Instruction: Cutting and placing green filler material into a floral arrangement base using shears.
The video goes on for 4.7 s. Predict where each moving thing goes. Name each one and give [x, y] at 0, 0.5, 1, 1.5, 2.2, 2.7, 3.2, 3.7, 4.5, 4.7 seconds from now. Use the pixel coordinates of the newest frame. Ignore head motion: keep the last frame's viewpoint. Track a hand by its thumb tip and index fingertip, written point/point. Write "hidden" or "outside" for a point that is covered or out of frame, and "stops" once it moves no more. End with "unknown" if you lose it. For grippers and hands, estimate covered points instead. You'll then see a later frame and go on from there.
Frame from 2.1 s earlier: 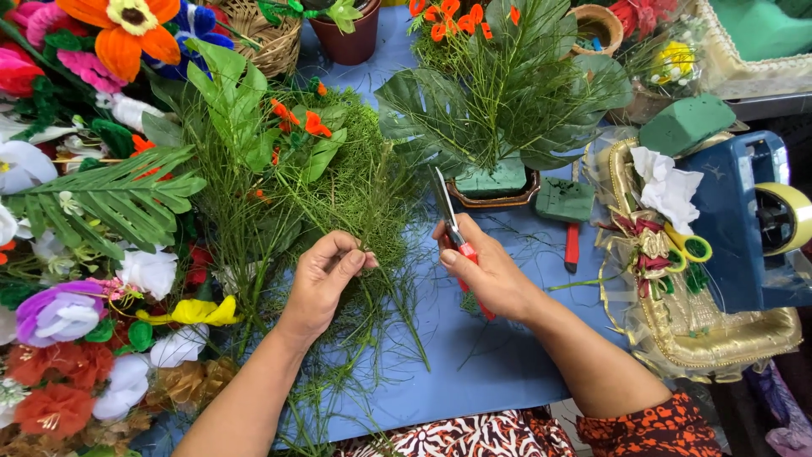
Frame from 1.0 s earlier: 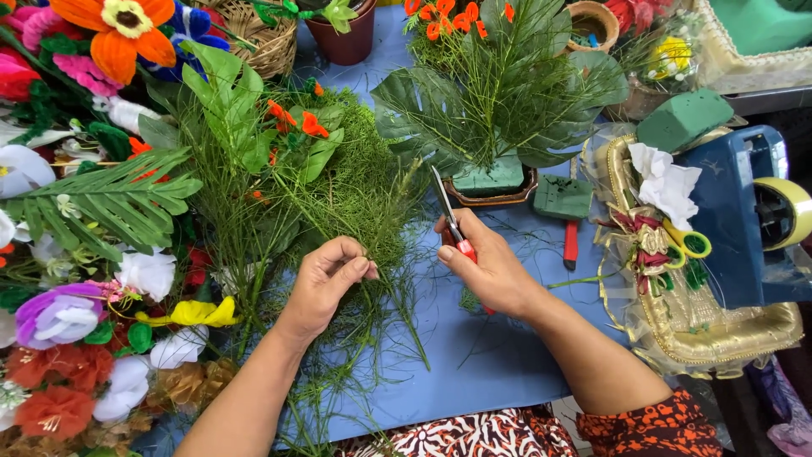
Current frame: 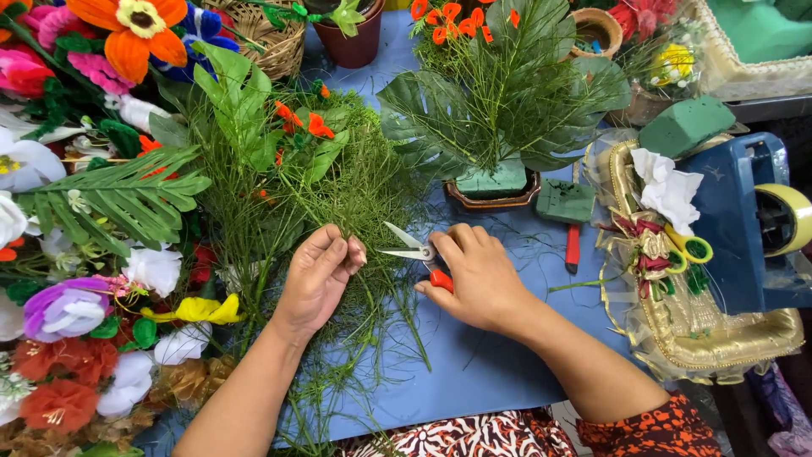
small wispy green filler sprig: [364, 216] [357, 222] [409, 260] [484, 200] [484, 164] [390, 272] [360, 256] [362, 254] [322, 237] [330, 238]
left hand: [343, 238]/[349, 247] [348, 243]/[357, 252] [407, 281]/[411, 291] [409, 287]/[421, 283] [408, 288]/[419, 282] [412, 288]/[422, 262] [385, 260]/[402, 246] [386, 261]/[402, 250] [345, 258]/[373, 244] [360, 256]/[385, 237]
right hand: [425, 287]/[432, 242] [416, 282]/[435, 234] [402, 286]/[406, 284] [470, 213]/[468, 213] [475, 180]/[479, 182] [409, 282]/[407, 276] [429, 219]/[428, 202] [411, 249]/[405, 221] [385, 275]/[382, 269] [383, 272]/[385, 259]

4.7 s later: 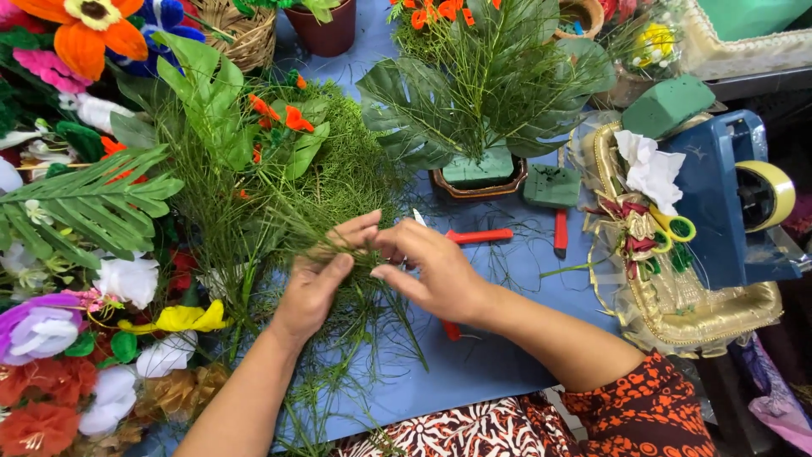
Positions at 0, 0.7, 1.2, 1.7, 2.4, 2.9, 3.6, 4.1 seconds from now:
small wispy green filler sprig: [317, 237] [469, 171] [481, 145] [500, 159] [492, 187] [503, 190] stops
left hand: [350, 255]/[374, 233] [384, 271]/[394, 234] [388, 270]/[399, 243] [389, 269]/[402, 245] [392, 270]/[404, 247] [418, 279]/[429, 248] [466, 225]/[467, 185] [462, 226]/[466, 185]
right hand: [374, 268]/[375, 255] [454, 195]/[454, 191] [479, 162]/[481, 161] [477, 163]/[482, 165] [477, 172]/[474, 172] [488, 170]/[486, 176] [494, 173]/[488, 160] [491, 168]/[488, 160]

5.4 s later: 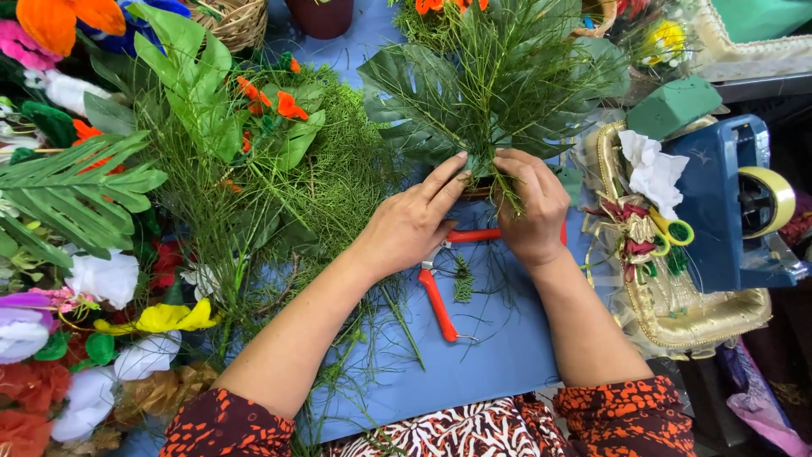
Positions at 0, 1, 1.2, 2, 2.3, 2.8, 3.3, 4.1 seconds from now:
small wispy green filler sprig: [502, 187] [500, 187] [500, 187] [545, 174] [532, 171] [534, 187] [534, 194] [504, 220]
right hand: [498, 168]/[491, 162] [499, 165]/[490, 154] [500, 168]/[490, 160] [518, 166]/[521, 159] [501, 185]/[511, 152] [514, 173]/[513, 157] [507, 169]/[511, 169] [490, 193]/[496, 194]

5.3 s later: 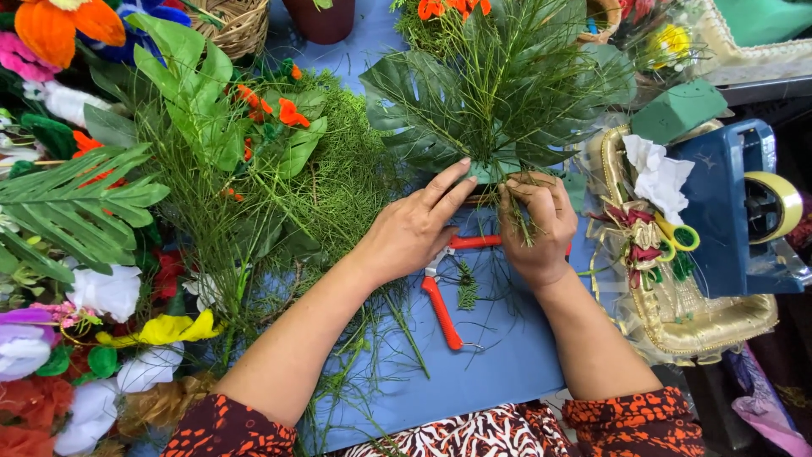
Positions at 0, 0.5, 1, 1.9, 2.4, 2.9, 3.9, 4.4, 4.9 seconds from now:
small wispy green filler sprig: [520, 213] [516, 207] [509, 203] [503, 200] [501, 198] [494, 192] stops
right hand: [502, 186]/[510, 190] [500, 177]/[507, 181] [497, 174]/[504, 176] [495, 173]/[499, 173] [493, 169]/[495, 174] [492, 165]/[492, 168] [495, 228]/[511, 173] [481, 211]/[491, 176] [566, 172]/[547, 159]

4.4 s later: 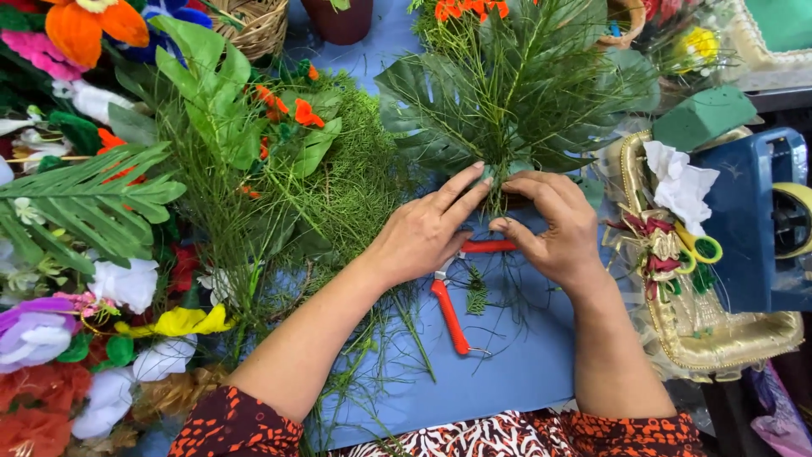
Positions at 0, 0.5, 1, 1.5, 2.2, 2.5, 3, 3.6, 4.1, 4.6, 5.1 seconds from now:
large wispy green filler bunch: [228, 209] [228, 209] [228, 209] [228, 209] [228, 209] [228, 209] [227, 216] [203, 176] [222, 165] [260, 171] [265, 178]
left hand: [466, 232]/[491, 181] [466, 233]/[494, 174] [465, 235]/[494, 180] [469, 237]/[493, 180] [465, 235]/[492, 183] [464, 263]/[488, 213] [248, 264]/[205, 282] [205, 258]/[194, 265] [228, 217]/[225, 211] [253, 229]/[231, 205] [264, 238]/[257, 209]
right hand: [494, 216]/[505, 181] [582, 179]/[563, 165] [514, 198]/[512, 181] [515, 191]/[507, 185] [547, 186]/[537, 172] [568, 184]/[565, 171] [560, 206]/[564, 191] [528, 229]/[531, 225] [427, 281]/[431, 256] [433, 330]/[438, 244] [449, 296]/[447, 242]

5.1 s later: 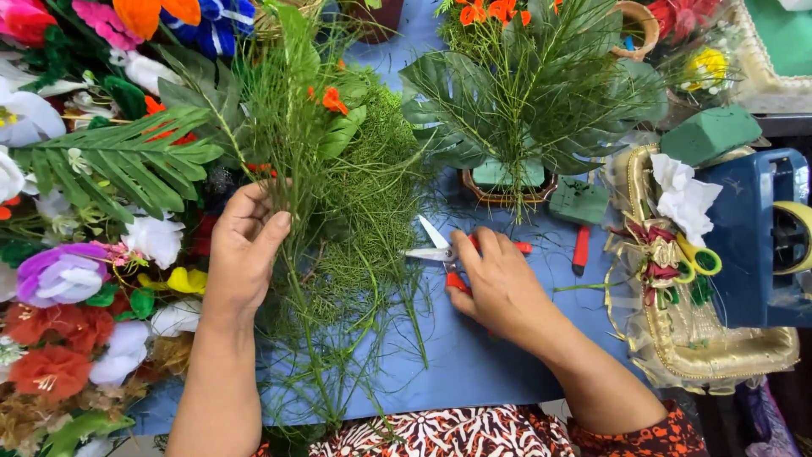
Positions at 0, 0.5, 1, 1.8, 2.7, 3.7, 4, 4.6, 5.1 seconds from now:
red-handled shears: [454, 259] [436, 254] [460, 250] [448, 266] [363, 232] [383, 227] [363, 253] [367, 237] [382, 234]
large wispy green filler bunch: [289, 159] [277, 157] [264, 150] [274, 150] [259, 149] [253, 156] [267, 162] [299, 164] [235, 147]
left hand: [286, 212]/[281, 185] [284, 227]/[276, 198] [281, 217]/[258, 198] [281, 216]/[262, 198] [271, 212]/[250, 193] [280, 223]/[253, 197] [294, 223]/[266, 196] [296, 216]/[276, 197] [252, 209]/[227, 187]
right hand: [453, 288]/[456, 235] [445, 282]/[441, 230] [458, 274]/[446, 226] [431, 274]/[431, 216] [372, 263]/[362, 221] [387, 259]/[381, 215] [366, 277]/[351, 230] [369, 265]/[363, 225] [394, 264]/[383, 219]

